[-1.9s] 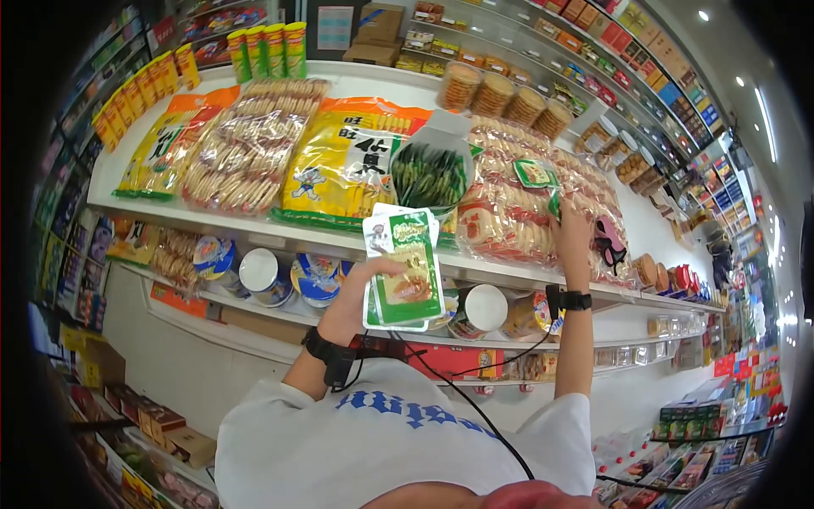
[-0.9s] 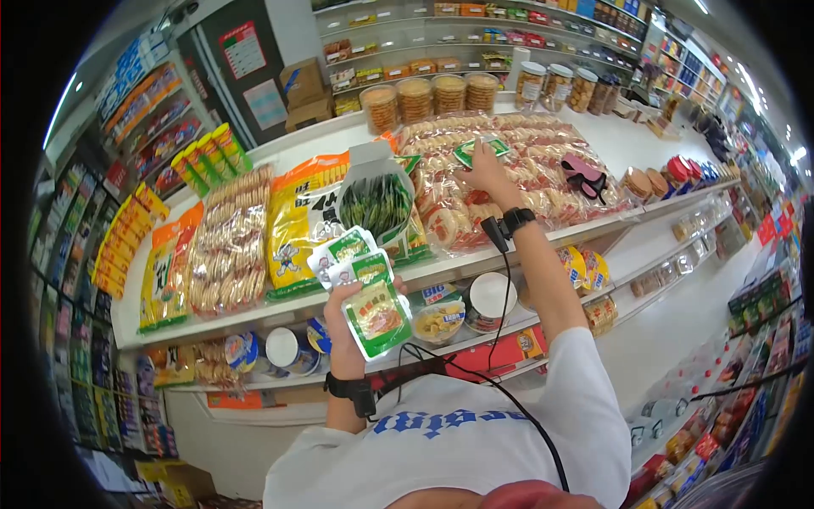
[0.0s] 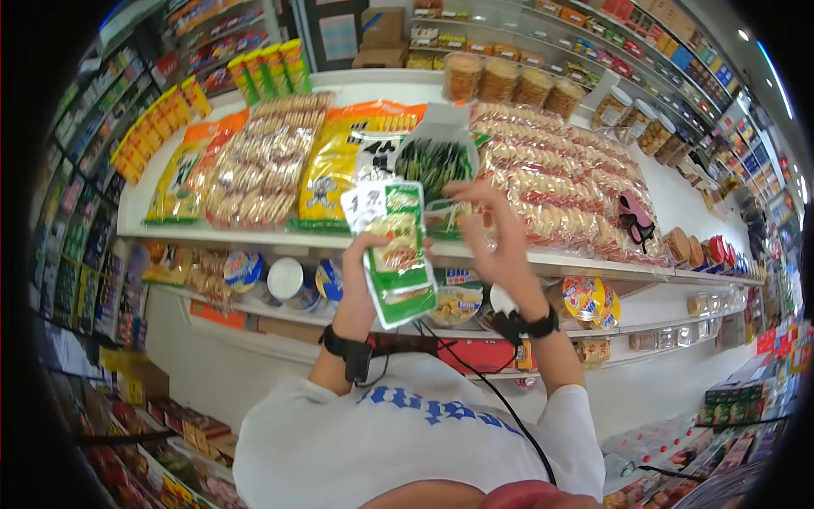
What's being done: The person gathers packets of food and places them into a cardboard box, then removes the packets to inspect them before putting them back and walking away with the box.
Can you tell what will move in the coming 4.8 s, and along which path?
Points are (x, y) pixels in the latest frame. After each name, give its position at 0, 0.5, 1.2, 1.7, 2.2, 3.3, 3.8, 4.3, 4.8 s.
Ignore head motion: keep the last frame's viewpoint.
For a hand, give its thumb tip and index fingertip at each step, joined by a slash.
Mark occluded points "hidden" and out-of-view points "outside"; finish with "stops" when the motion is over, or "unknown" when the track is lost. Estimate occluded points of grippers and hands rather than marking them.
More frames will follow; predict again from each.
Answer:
bunch of green and white food packets: (393, 255) (380, 256) (408, 223) (420, 208) (433, 188) (442, 139) (438, 151) (439, 149) (483, 190)
open cardboard box of green packets: (435, 159) (435, 159) (435, 159) (435, 159) (435, 159) (435, 159) (431, 217) (442, 219) (498, 258)
green and white food packet: (481, 140) (488, 141) (415, 213) hidden hidden hidden hidden hidden hidden
left hand: (383, 239)/(411, 222) (368, 238)/(400, 226) (404, 206)/(425, 193) (443, 237)/(434, 204) (450, 214)/(434, 186) (431, 135)/(413, 116) (417, 149)/(411, 137) (423, 165)/(415, 153) (460, 187)/(449, 164)
right hand: (457, 224)/(459, 206) (496, 151)/(496, 136) (431, 271)/(435, 217) (464, 240)/(457, 214) (464, 211)/(482, 188) (450, 157)/(469, 142) (442, 169)/(461, 156) (452, 170)/(471, 149) (500, 205)/(536, 181)

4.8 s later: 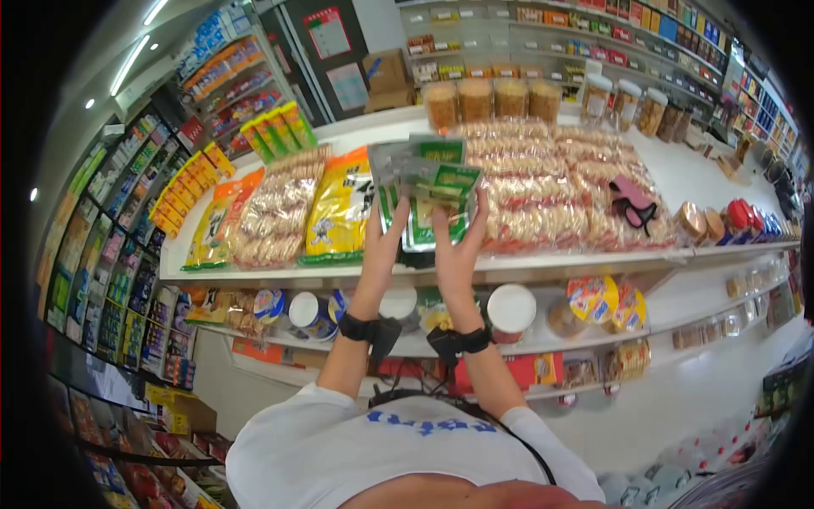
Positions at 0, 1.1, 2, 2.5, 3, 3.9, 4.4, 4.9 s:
bunch of green and white food packets: (427, 193) outside outside (714, 475) (721, 493) outside (690, 501) (676, 498)
open cardboard box of green packets: (424, 248) outside outside (705, 494) hidden outside outside outside
left hand: (404, 195)/(399, 177) outside/(601, 490) outside (710, 469)/(707, 463) (721, 487)/(719, 484) (702, 505)/(693, 508) (697, 496)/(689, 497) (680, 493)/(674, 494)
right hand: (442, 203)/(478, 172) outside outside (707, 492)/(707, 496) (713, 505)/outside outside (694, 493)/(674, 505) (676, 493)/(663, 502)

